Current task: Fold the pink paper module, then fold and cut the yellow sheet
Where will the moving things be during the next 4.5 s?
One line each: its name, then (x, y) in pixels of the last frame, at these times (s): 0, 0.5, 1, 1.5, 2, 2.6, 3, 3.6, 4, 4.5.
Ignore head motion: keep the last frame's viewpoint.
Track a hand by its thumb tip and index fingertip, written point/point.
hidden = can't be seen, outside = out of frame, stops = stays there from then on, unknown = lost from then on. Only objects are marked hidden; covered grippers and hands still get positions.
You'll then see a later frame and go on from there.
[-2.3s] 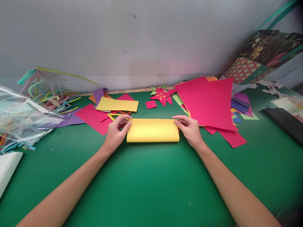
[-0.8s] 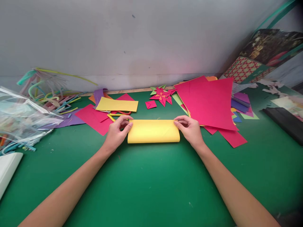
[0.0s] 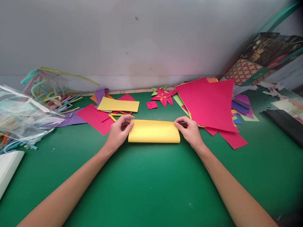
left hand: (134, 123)/(134, 119) (134, 123)/(134, 120) (135, 124)/(135, 121) (136, 125)/(137, 123) (137, 128)/(138, 126) (136, 127)/(143, 128) (148, 128)/(149, 131) (155, 130)/(155, 133) (157, 141)/(156, 134) (157, 143)/(157, 134)

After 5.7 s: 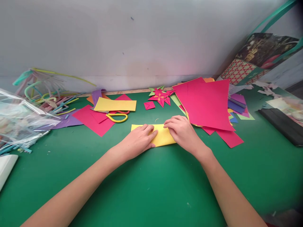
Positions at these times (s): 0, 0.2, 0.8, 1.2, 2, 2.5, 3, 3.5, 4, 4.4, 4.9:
left hand: (155, 145)/(157, 136) (154, 144)/(156, 136) (157, 145)/(158, 134) (155, 155)/(157, 139) (130, 173)/(134, 154) (155, 151)/(155, 131) stops
right hand: (172, 127)/(163, 129) (167, 133)/(158, 132) (155, 141)/(152, 130) (157, 141)/(153, 131) (159, 141)/(154, 131) (158, 141)/(153, 130) (155, 147)/(154, 130) (160, 165)/(153, 147) (164, 170)/(160, 147) (180, 165)/(178, 147) (158, 166)/(154, 144)

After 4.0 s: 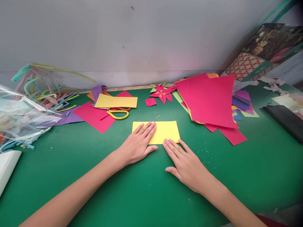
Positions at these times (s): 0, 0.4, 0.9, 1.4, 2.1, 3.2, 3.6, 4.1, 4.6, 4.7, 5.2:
large folded yellow paper sheet: (156, 132) (156, 133) (156, 133) (156, 132) (155, 131) (146, 131) (148, 127) (157, 118) (155, 138) (156, 135) (158, 150)
left hand: (158, 148)/(158, 127) (158, 148)/(158, 127) (158, 148)/(158, 128) (158, 148)/(157, 127) (156, 147)/(161, 144) (152, 138)/(155, 138) (132, 127)/(139, 128) (118, 106)/(125, 107) (151, 126)/(149, 132) (149, 126)/(147, 132) (148, 126)/(146, 132)
right hand: (165, 166)/(162, 144) (182, 162)/(179, 144) (160, 163)/(155, 141) (176, 163)/(171, 143) (174, 149)/(171, 146) (164, 135)/(162, 139) (177, 124)/(174, 127) (180, 121)/(172, 123) (177, 118)/(170, 114) (179, 115)/(171, 108) (163, 126)/(160, 127)

